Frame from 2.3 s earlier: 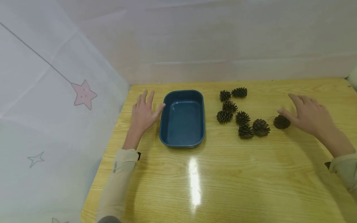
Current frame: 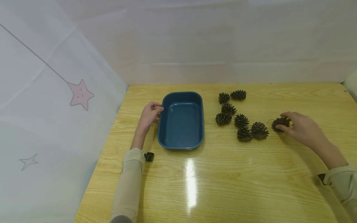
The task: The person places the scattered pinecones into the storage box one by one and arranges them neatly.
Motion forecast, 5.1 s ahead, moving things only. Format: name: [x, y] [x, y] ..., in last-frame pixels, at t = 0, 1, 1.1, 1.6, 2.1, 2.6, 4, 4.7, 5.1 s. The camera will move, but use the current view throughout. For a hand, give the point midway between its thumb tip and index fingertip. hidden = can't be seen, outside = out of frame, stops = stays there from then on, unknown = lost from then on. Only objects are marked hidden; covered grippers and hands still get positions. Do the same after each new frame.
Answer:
brown pinecone: [281, 125] [281, 125] [282, 124] [284, 117] [285, 114] [285, 111] [267, 102] [256, 101] [247, 99]
right hand: [275, 122] [274, 123] [276, 122] [278, 116] [279, 113] [278, 109] [262, 99] [250, 99] [241, 97]

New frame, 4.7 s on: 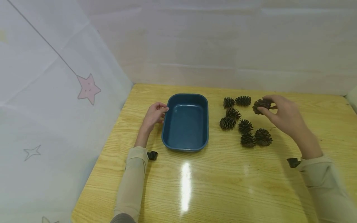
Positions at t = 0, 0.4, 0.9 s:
brown pinecone: [262, 107] [254, 104] [243, 103]
right hand: [257, 104] [247, 102] [236, 101]

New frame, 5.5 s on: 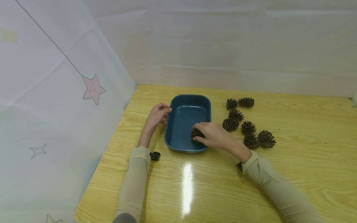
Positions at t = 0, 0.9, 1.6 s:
right hand: [188, 134] [189, 137] [214, 118]

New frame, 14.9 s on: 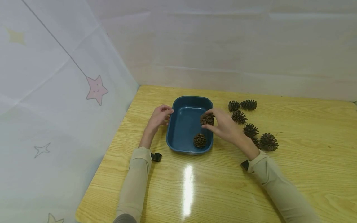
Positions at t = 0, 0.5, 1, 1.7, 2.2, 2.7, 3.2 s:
brown pinecone: [208, 120] [205, 121] [203, 122] [204, 126] [204, 130] stops
right hand: [199, 120] [197, 121] [196, 121] [196, 125] [197, 128] [197, 129] [211, 117]

